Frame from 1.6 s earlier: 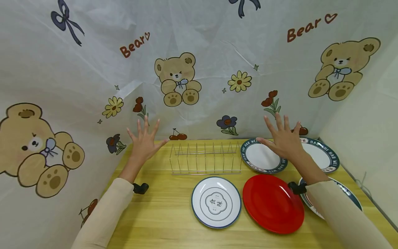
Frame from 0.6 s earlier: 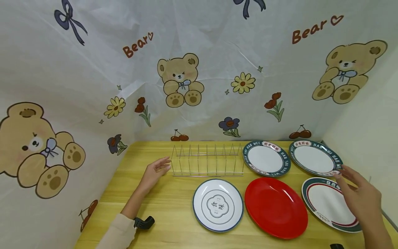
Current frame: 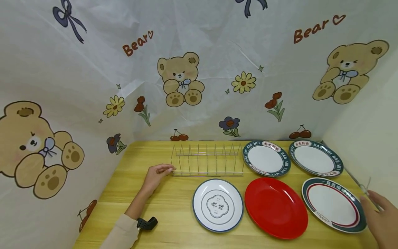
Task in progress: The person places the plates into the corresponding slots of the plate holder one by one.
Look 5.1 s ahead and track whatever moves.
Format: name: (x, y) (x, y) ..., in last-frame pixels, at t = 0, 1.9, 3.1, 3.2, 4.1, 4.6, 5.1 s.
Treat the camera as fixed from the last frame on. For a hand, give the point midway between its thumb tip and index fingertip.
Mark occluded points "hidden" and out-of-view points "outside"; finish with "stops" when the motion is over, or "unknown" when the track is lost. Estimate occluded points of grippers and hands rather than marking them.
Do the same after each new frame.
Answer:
white plate with green rim and red ring: (334, 205) (332, 200) (310, 176) (304, 175) (255, 162) (237, 159) (220, 152)
right hand: (374, 195) (365, 200) (342, 173) (337, 170) (281, 154) (258, 148) (236, 142)

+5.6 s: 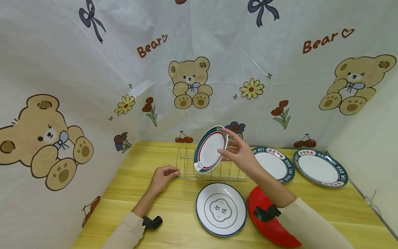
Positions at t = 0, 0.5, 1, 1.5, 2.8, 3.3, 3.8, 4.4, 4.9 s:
white plate with green rim and red ring: (210, 149) (201, 147) (195, 149) (191, 152) stops
right hand: (223, 140) (210, 139) (200, 141) (193, 145) (194, 148) (217, 145) (244, 145) (277, 144) (304, 143)

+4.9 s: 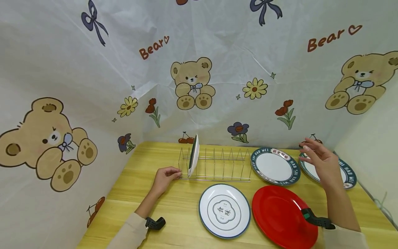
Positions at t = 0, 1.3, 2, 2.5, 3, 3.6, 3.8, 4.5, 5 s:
white plate with green lettered rim: (333, 169) (333, 169) hidden hidden (335, 166) (327, 151) (321, 147) (291, 143) (261, 145)
right hand: (309, 144) (365, 176) unknown

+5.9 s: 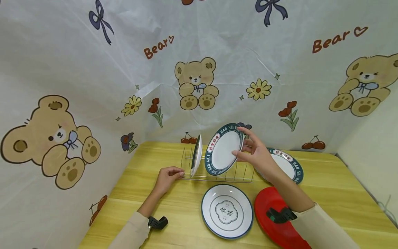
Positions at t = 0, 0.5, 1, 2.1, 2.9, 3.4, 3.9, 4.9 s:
white plate with green lettered rim: (224, 149) (213, 148) (208, 148) (205, 155) stops
right hand: (238, 140) (223, 139) (213, 138) (207, 142) (216, 145) (245, 150) (284, 149) (308, 163)

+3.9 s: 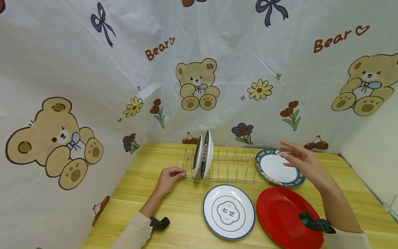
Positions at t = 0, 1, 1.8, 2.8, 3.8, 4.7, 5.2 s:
white plate with green lettered rim: (280, 168) (280, 168) (280, 168) (282, 169) (286, 159) (283, 155) (262, 152)
right hand: (285, 149) (310, 163) (304, 173) (308, 164) (312, 152) (310, 147) (286, 141)

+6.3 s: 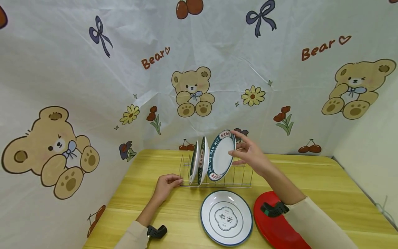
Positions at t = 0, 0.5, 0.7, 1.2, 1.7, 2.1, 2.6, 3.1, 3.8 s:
white plate with green lettered rim: (221, 156) (216, 154) (215, 155) (211, 158) stops
right hand: (233, 142) (223, 142) (221, 142) (214, 148) (212, 150) (215, 148) (235, 156) (272, 167) (309, 194)

